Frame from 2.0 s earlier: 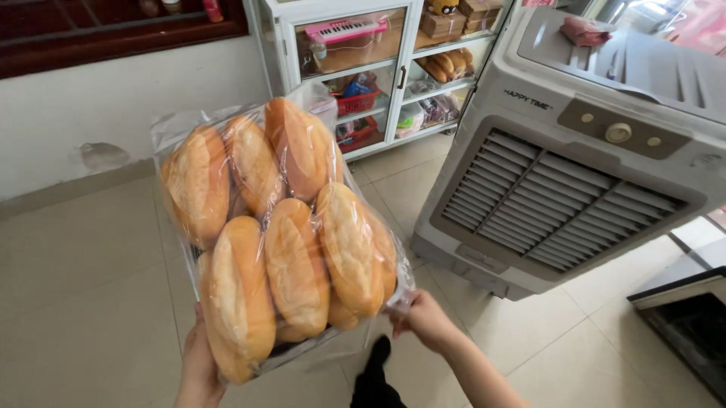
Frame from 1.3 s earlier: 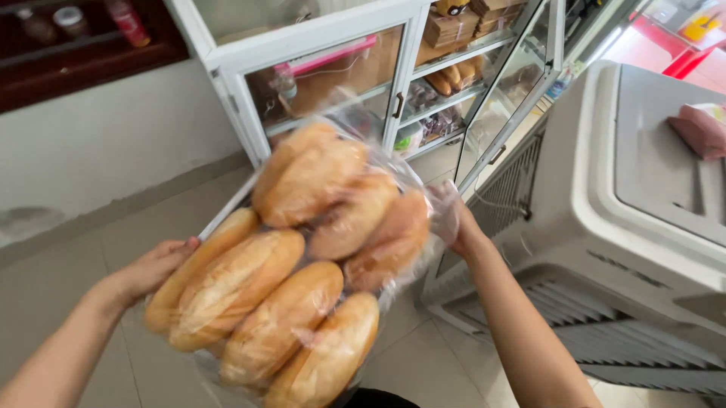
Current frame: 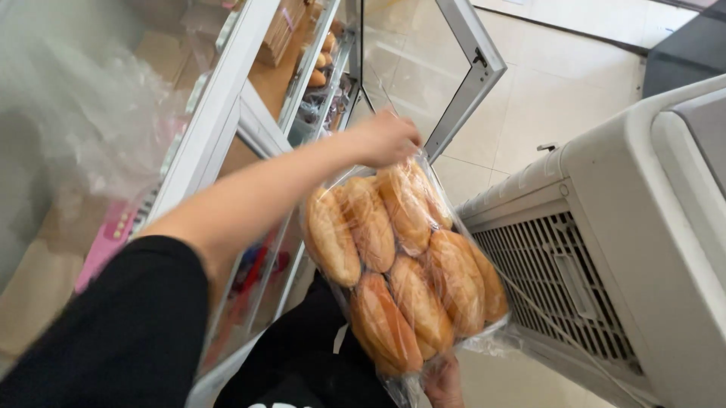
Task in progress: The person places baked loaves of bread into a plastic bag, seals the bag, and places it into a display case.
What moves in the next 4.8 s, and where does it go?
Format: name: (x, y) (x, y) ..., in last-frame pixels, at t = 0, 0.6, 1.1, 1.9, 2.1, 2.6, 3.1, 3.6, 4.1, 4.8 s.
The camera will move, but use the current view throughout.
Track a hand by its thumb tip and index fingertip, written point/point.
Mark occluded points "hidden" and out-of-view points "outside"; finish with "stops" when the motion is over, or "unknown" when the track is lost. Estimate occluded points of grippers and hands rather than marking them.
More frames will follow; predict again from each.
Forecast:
tray of bread loaves in a clear plastic bag: (403, 272) (383, 210) (360, 157) (325, 131) (322, 123) (322, 123) hidden hidden hidden hidden
left hand: (414, 150)/(413, 146) (240, 12)/outside outside outside outside (272, 0)/outside (326, 62)/(345, 33) outside outside unknown
right hand: (438, 344)/(427, 328) (397, 267)/(397, 251) (390, 170)/(381, 169) (326, 123)/(334, 136) (324, 126)/(325, 135) (362, 170)/(357, 173) (433, 248)/(432, 239) outside outside unknown

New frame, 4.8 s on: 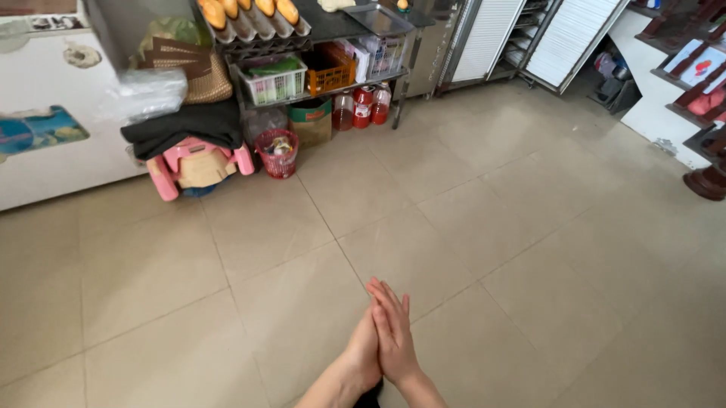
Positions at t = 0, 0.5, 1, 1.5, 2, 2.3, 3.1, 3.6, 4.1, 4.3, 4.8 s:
rectangular steel tray: (380, 19) (380, 19) (380, 19) (380, 19) (380, 19) (356, 27) (349, 16) (316, 28) (314, 5) outside outside
golden bread loaf: (288, 10) (288, 10) (288, 10) (288, 10) (288, 10) (288, 10) (288, 10) (288, 10) (288, 10) outside outside
left hand: (373, 297)/(395, 295) (377, 165)/(393, 163) (342, 95)/(352, 94) (336, 55)/(340, 59) (335, 52)/(338, 58) (336, 57)/(336, 70) (334, 37)/(324, 54) (296, 62)/(280, 71) (280, 21)/(262, 1) (276, 24)/(255, 4) (314, 24)/(296, 6)
right hand: (377, 308)/(364, 289) (414, 185)/(410, 184) (403, 114)/(400, 115) (392, 80)/(391, 80) (379, 67)/(378, 68) (379, 59)/(379, 61) (365, 54)/(367, 60) (335, 59)/(335, 63) (324, 46)/(324, 42) (312, 37)/(310, 30) (301, 19)/(310, 24)

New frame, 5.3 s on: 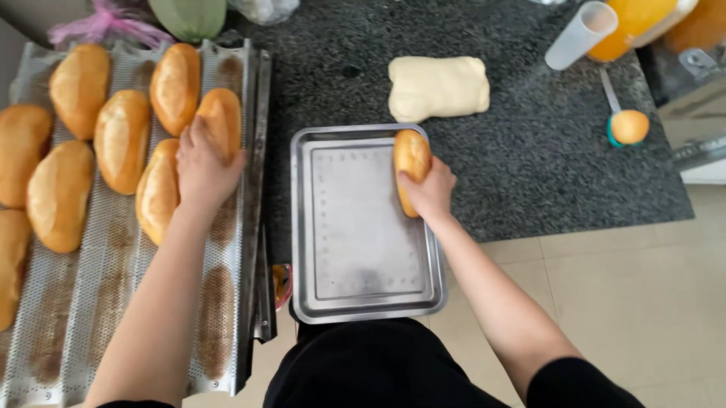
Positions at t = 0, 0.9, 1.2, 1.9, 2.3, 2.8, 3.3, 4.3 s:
golden bread loaf: (412, 170) (418, 157) (411, 156) (424, 158) stops
golden bread loaf: (218, 130) (377, 160) (376, 164) (375, 153) (334, 146) (333, 135) (334, 152) (329, 154)
golden bread loaf: (160, 190) (160, 190) (160, 190) (181, 153) (251, 151) (324, 166) (374, 160) (364, 155)
left hand: (244, 158)/(198, 117) (398, 194)/(362, 152) (367, 197)/(338, 146) (209, 180)/(151, 151) (277, 185)/(222, 150) (347, 203)/(303, 162) (367, 179)/(346, 144) (197, 130)/(153, 102)
right hand: (396, 176)/(423, 161) (376, 168)/(388, 144) (374, 172)/(389, 152) (361, 189)/(381, 139) (319, 178)/(349, 135) (352, 171)/(360, 156) (367, 167)/(391, 151) (365, 174)/(387, 148)

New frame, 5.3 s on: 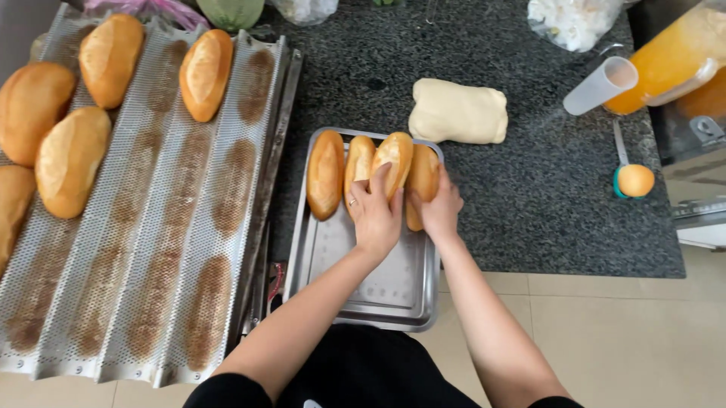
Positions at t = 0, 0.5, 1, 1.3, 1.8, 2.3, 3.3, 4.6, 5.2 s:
golden bread loaf: (423, 186) (420, 185) (425, 181) (419, 183) (432, 198) (415, 183) stops
golden bread loaf: (324, 173) (324, 173) (320, 170) (318, 173) (254, 206) stops
golden bread loaf: (358, 176) (358, 176) (353, 177) (350, 179) (288, 213) stops
golden bread loaf: (390, 170) (390, 174) (388, 174) (385, 177) (391, 192) (377, 174) stops
golden bread loaf: (73, 161) (73, 161) (73, 161) (73, 161) (73, 161) (99, 171) (187, 270) (331, 258) (329, 258)
golden bread loaf: (110, 59) (110, 59) (110, 59) (110, 59) (110, 59) (110, 59) (43, 221) (288, 253) (287, 253)
left hand: (402, 192)/(389, 164) (397, 179)/(378, 151) (362, 176)/(337, 154) (359, 180)/(312, 146) (264, 158)/(219, 122) (117, 187)/(77, 161) (212, 329)/(149, 262) (279, 257)/(272, 254) (301, 262)/(268, 230)
right hand: (409, 193)/(438, 163) (417, 178)/(431, 160) (381, 178)/(386, 155) (378, 182)/(385, 158) (379, 190)/(390, 161) (245, 233)/(237, 207) (169, 268)/(231, 223) (315, 253)/(350, 239) (309, 254)/(352, 234)

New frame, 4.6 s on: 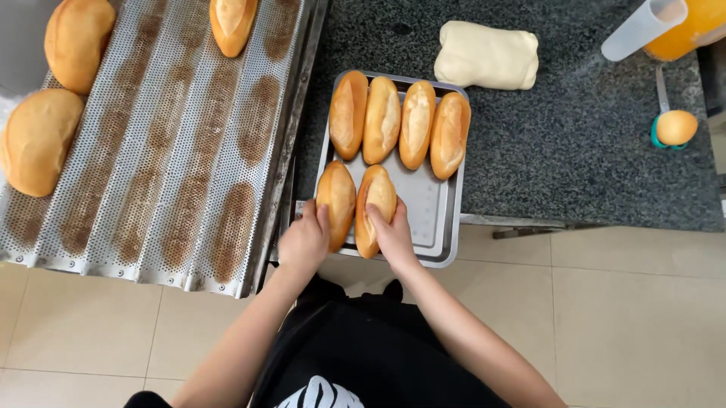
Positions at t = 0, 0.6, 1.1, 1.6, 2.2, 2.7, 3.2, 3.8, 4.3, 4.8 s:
golden bread loaf: (233, 19) (233, 19) (233, 19) (233, 19) (233, 19) (233, 19) (233, 19) (232, 22) (394, 190) (425, 226)
golden bread loaf: (375, 210) (375, 209) (376, 221) (376, 221) (380, 219) (383, 218) (380, 224) stops
wide golden bread loaf: (41, 141) (41, 141) (41, 141) (39, 140) (393, 190) (452, 233) (455, 230) (450, 231) (453, 225) (456, 231)
left hand: (325, 209)/(315, 209) (345, 214)/(315, 183) (242, 142)/(226, 122) (81, 169)/(6, 143) (389, 247)/(372, 186) (394, 246)/(401, 222) (317, 152)/(322, 133) (251, 52)/(210, 4) (399, 211)/(385, 181) (449, 267)/(425, 210)
right hand: (363, 203)/(390, 195) (359, 203)/(394, 189) (390, 201)/(411, 193) (382, 200)/(408, 179) (363, 196)/(418, 180) (439, 223)/(470, 224) (451, 226)/(475, 231) (450, 229)/(475, 231) (450, 217)/(476, 221) (451, 222)/(475, 227)

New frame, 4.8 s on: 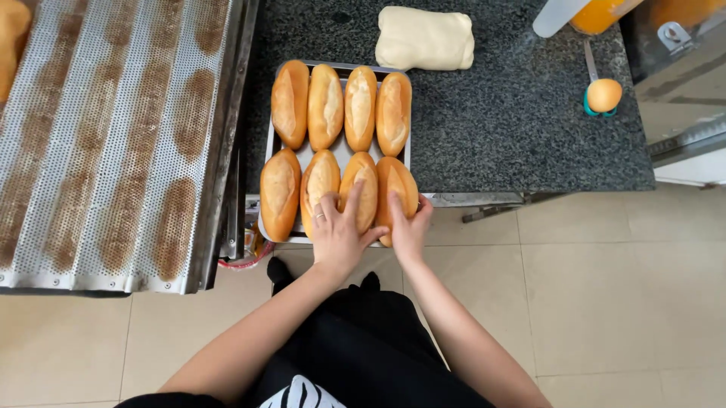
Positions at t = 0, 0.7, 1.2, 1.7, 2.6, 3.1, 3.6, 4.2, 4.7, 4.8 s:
golden bread loaf: (358, 195) (355, 204) (356, 203) (346, 205) (383, 219) (383, 219) (383, 219) (383, 219) hidden hidden
golden bread loaf: (320, 193) (320, 193) (322, 197) (310, 198) (345, 219) (345, 219) (345, 219) (345, 219) (345, 219) hidden
golden bread loaf: (280, 195) (280, 195) (282, 196) (272, 198) (303, 224) stops
wide golden bread loaf: (396, 198) (392, 197) (391, 198) (380, 196) (392, 193) (424, 229) (424, 229) (424, 229) hidden hidden
plump golden bread loaf: (10, 45) (10, 45) (10, 45) (10, 45) outside (372, 155) (363, 176) (363, 176) (363, 176) hidden
left hand: (391, 232)/(360, 181) (328, 199)/(296, 168) (341, 207)/(311, 174) (331, 207)/(299, 175) (8, 66)/outside (343, 174)/(357, 126) (310, 217)/(340, 201) outside outside outside
right hand: (389, 191)/(416, 193) (382, 197)/(407, 173) (355, 208)/(382, 179) (350, 208)/(373, 179) (356, 174)/(357, 164) (439, 196)/(438, 190) (302, 306)/(282, 268) outside outside outside

